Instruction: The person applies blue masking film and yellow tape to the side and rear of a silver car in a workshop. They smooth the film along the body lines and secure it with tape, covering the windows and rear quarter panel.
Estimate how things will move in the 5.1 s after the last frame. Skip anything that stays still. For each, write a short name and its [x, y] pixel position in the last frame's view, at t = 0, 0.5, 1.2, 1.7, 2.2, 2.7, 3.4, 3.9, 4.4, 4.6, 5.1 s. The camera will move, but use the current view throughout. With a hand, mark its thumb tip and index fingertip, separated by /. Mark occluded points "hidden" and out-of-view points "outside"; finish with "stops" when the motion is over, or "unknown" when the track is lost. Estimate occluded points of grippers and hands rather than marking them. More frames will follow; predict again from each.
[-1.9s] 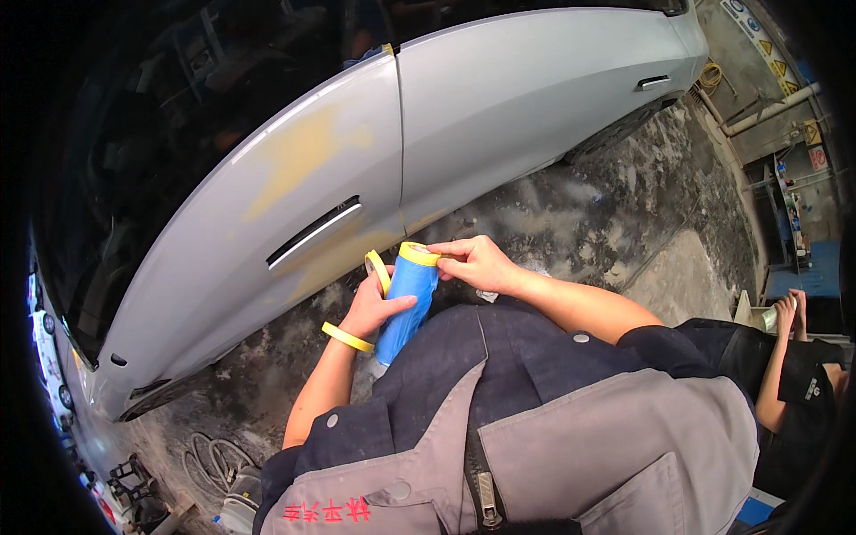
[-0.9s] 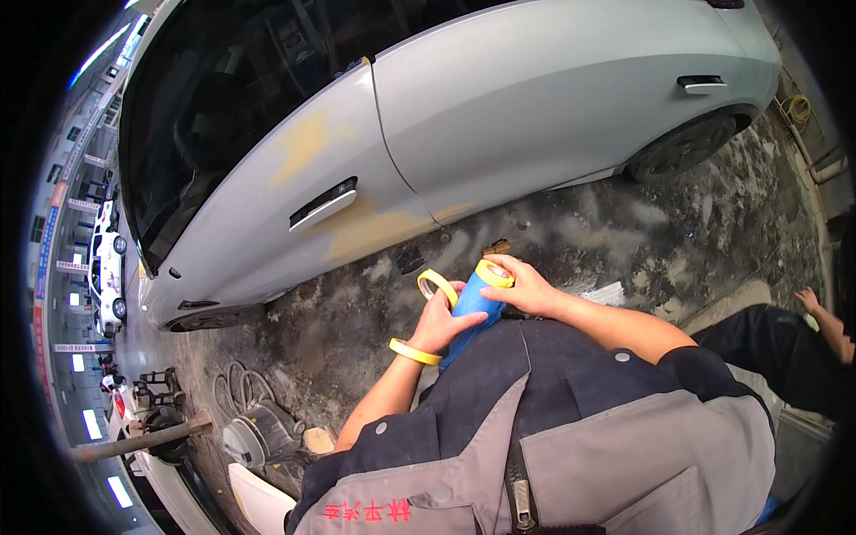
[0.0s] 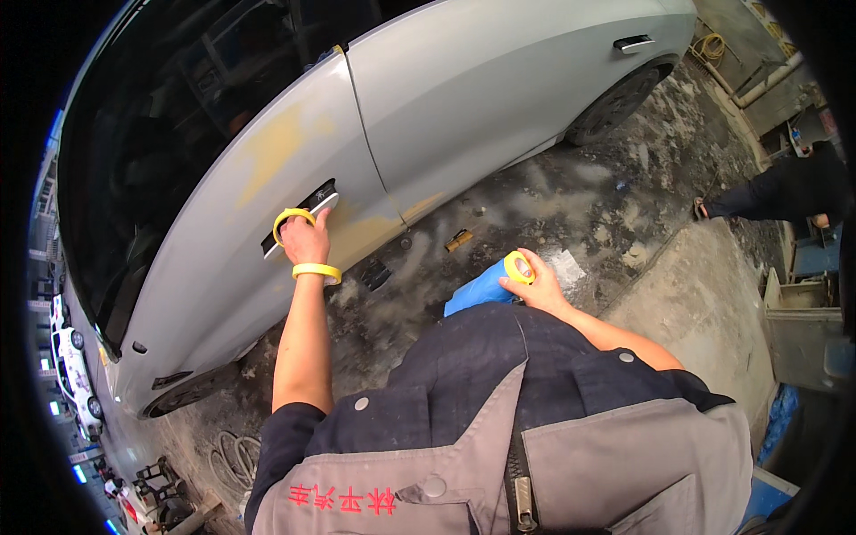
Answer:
blue masking film roll: [488, 288] [493, 291] [495, 282] [469, 280] [471, 277] [471, 262] [483, 179] [409, 197] [397, 194] [405, 170] [554, 72]
yellow tape roll: [294, 226] [298, 229] [327, 243] [453, 260] [451, 258] [444, 248] [507, 258] [463, 299] [428, 278] [463, 252] [574, 169]
left hand: [327, 210]/[305, 216] [335, 214]/[306, 208] [365, 226]/[341, 215] [481, 281]/[473, 259] [477, 281]/[471, 259] [472, 278]/[468, 253] [497, 281]/[521, 223] [487, 328]/[546, 277] [461, 327]/[518, 267] [503, 302]/[550, 247] [583, 124]/[556, 70]
right hand: [501, 281]/[518, 249] [506, 286]/[525, 253] [505, 276]/[514, 236] [497, 252]/[501, 239] [506, 253]/[509, 254] [521, 220]/[504, 263] [489, 192]/[475, 215] [416, 214]/[409, 224] [402, 210]/[406, 229] [414, 193]/[410, 201] [567, 91]/[544, 90]

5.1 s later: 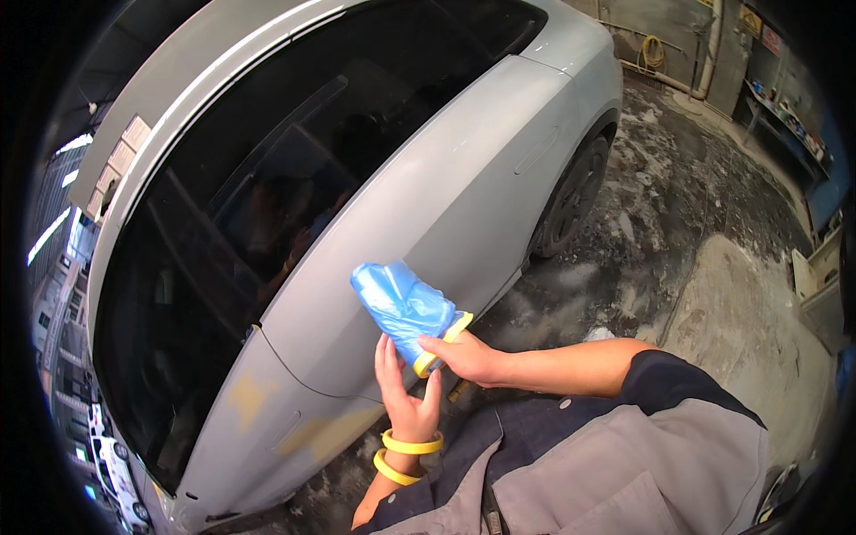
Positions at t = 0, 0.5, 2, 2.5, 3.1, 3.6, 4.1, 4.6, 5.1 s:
blue masking film roll: [409, 314] [334, 270] [396, 101] [395, 101] [390, 94] [385, 108] [345, 147] [332, 162] [216, 327]
yellow tape roll: [413, 443] [402, 366] [435, 145] [445, 146] [446, 145] [422, 171] [389, 211] [355, 263] [258, 402]
blue masking film sheet with yellow taped edge: hidden hidden [485, 48] [479, 60] [474, 51] [458, 59] [441, 73] [420, 95] [315, 198]
left hand: [436, 376]/[389, 339] [378, 310]/[348, 299] [424, 130]/[434, 116] [429, 130]/[435, 115] [440, 123]/[443, 108] [429, 143]/[433, 121] [394, 177]/[398, 155] [369, 213]/[378, 185] [258, 355]/[263, 322]
right hand: [420, 337]/[407, 335] [368, 300]/[352, 296] [552, 25]/[552, 20] [557, 30]/[567, 30] [524, 90]/[505, 71] [520, 99]/[496, 77] [521, 105]/[490, 86] [489, 136]/[457, 117] [479, 142]/[455, 122]

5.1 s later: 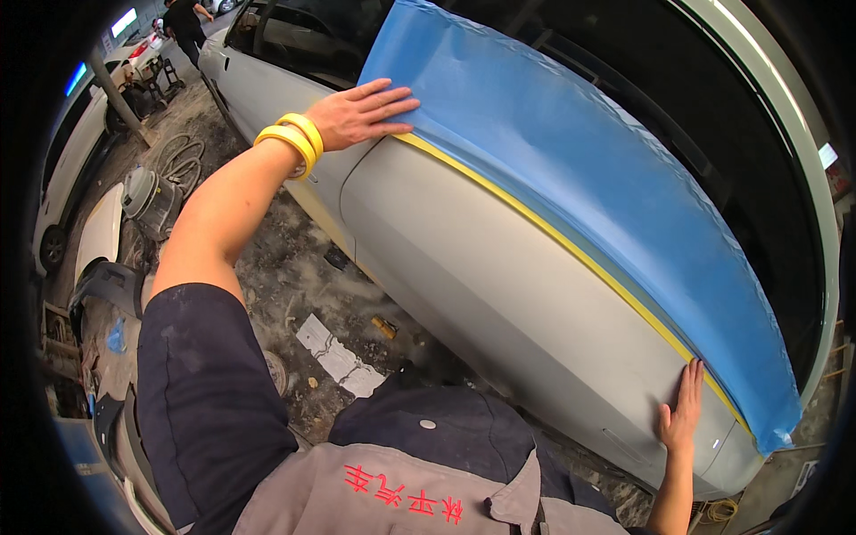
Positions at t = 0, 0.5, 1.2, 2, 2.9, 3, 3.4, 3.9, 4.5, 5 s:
blue masking film roll: [392, 56] [373, 60] [381, 52] [321, 48] [279, 32] [265, 32] [256, 35] [263, 35] [260, 33] [244, 38]
yellow tape roll: [302, 135] [309, 136] [299, 122] [265, 100] [230, 77] [220, 74] [221, 73] [226, 77] [222, 76] [204, 67]
blue masking film sheet with yellow taped edge: [602, 187] [581, 168] [501, 110] [428, 73] [361, 55] [342, 46] [328, 45] [318, 43] [289, 40] [272, 44]
left hand: [369, 120]/[414, 122] [367, 120]/[400, 112] [360, 118]/[387, 113] [313, 95]/[335, 87] [265, 72]/[280, 64] [255, 68]/[268, 60] [252, 68]/[264, 60] [255, 70]/[269, 62] [245, 67]/[255, 61] [221, 65]/[227, 61]
right hand: [661, 403]/[689, 367] [600, 362]/[630, 311] [391, 201]/[413, 147] [384, 194]/[407, 142] [361, 173]/[375, 128] [358, 169]/[374, 125] [356, 162]/[382, 128] [296, 126]/[313, 94] [261, 101]/[275, 76] [272, 111]/[290, 89]

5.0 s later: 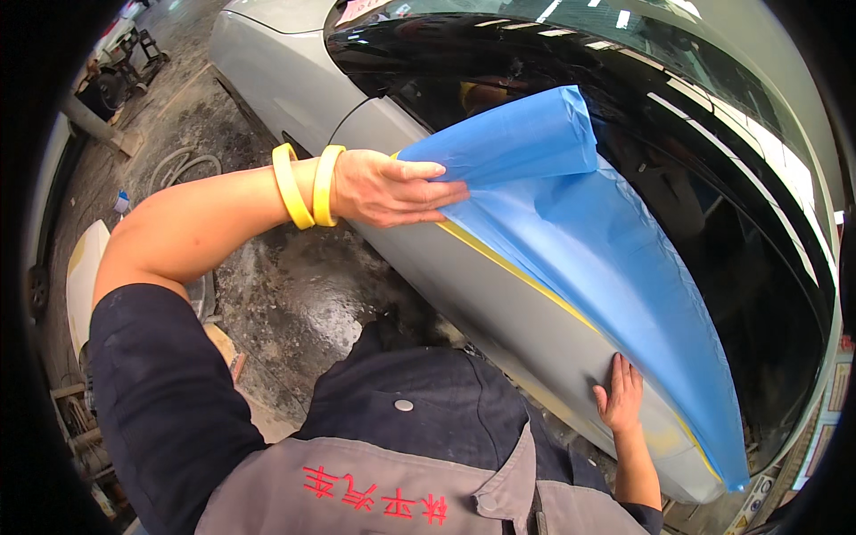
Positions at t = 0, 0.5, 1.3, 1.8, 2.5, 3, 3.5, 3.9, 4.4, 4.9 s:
blue masking film roll: [498, 140] [449, 138] [400, 135] [357, 106] [305, 47] [289, 54] [272, 33] [220, 16] [230, 32] [240, 49]
yellow tape roll: [328, 186] [330, 203] [338, 221] [255, 175] [233, 132] [230, 132] [198, 93] [171, 56] [209, 35] [250, 19]
blue masking film sheet with yellow taped edge: [622, 267] [606, 284] [577, 247] [549, 235] [471, 156] [472, 156] [376, 95] [302, 71] [409, 110] [396, 104]
left hand: [415, 206]/[442, 204] [398, 206]/[430, 206] [397, 218]/[429, 212] [309, 180]/[343, 177] [281, 117]/[309, 97] [275, 127]/[302, 115] [231, 93]/[252, 82] [191, 67]/[207, 65] [207, 65]/[229, 58] [242, 44]/[256, 54]
right hand: [592, 389]/[618, 358] [571, 383]/[600, 338] [473, 308]/[483, 255] [453, 308]/[463, 249] [389, 271]/[399, 212] [338, 230]/[339, 175] [305, 199]/[306, 152] [242, 141]/[246, 112] [224, 97]/[253, 76] [236, 52]/[229, 67]

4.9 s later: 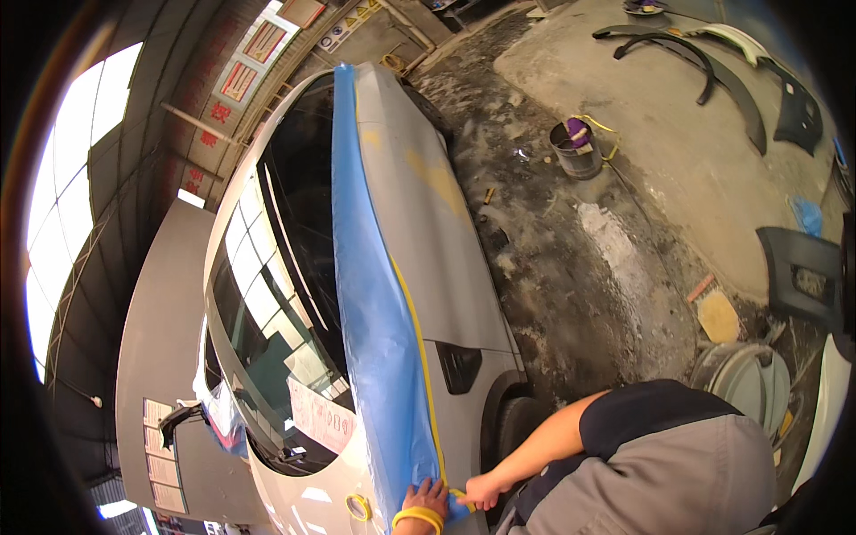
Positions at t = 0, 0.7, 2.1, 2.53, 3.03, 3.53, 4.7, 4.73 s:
blue masking film roll: [451, 507] outside outside outside outside outside outside outside
yellow tape roll: [419, 516] [419, 505] outside outside outside outside outside outside
blue masking film sheet with yellow taped edge: [379, 328] [397, 415] [416, 473] [417, 481] [417, 491] [422, 495] [425, 512] [425, 512]
left hand: [442, 502]/[444, 486] [441, 502]/[454, 481] outside outside outside outside outside outside
right hand: [453, 504]/[476, 509] outside outside outside outside outside outside outside

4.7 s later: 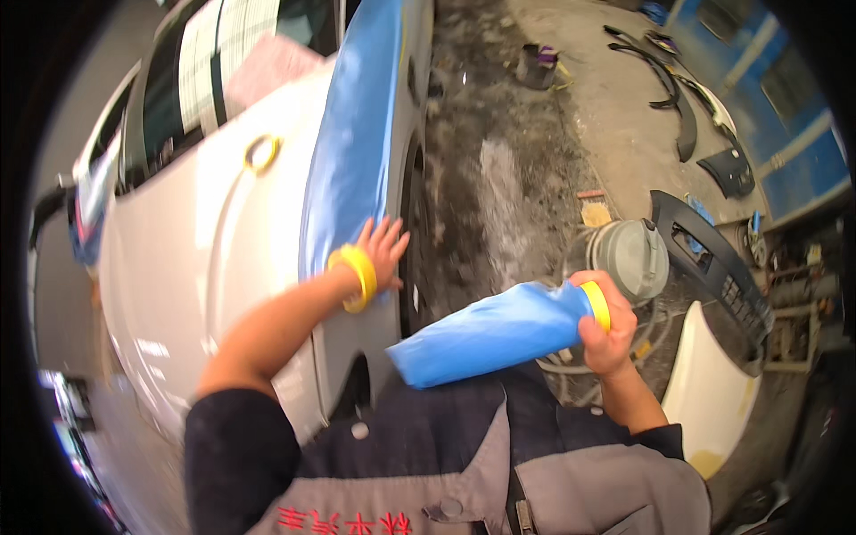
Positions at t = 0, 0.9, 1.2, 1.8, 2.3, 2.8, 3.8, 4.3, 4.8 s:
blue masking film roll: [502, 333] [413, 187] [231, 143] [284, 177] [296, 146] [286, 140] [234, 104] [129, 45] [125, 62]
yellow tape roll: [358, 276] [364, 263] [244, 215] [297, 213] [343, 166] [330, 158] [271, 144] [146, 116] [142, 133]
blue masking film sheet with yellow taped edge: [356, 140] [356, 140] [356, 140] [355, 93] [353, 69] [361, 79] [348, 38] [318, 17] [310, 22]
left hand: [396, 284]/[404, 239] [416, 227]/[401, 213] [248, 151]/[248, 159] [309, 176]/[296, 183] [333, 135]/[307, 159] [317, 127]/[296, 151] [269, 115]/[234, 115] [137, 68]/[112, 59] [138, 79]/[106, 84]
right hand: [565, 326]/[565, 311] [487, 185]/[487, 164] [445, 187]/[441, 190] [363, 94]/[371, 102] [342, 90]/[337, 82] [339, 97]/[334, 92] [294, 13]/[293, 11] [284, 14]/outside outside/[297, 0]

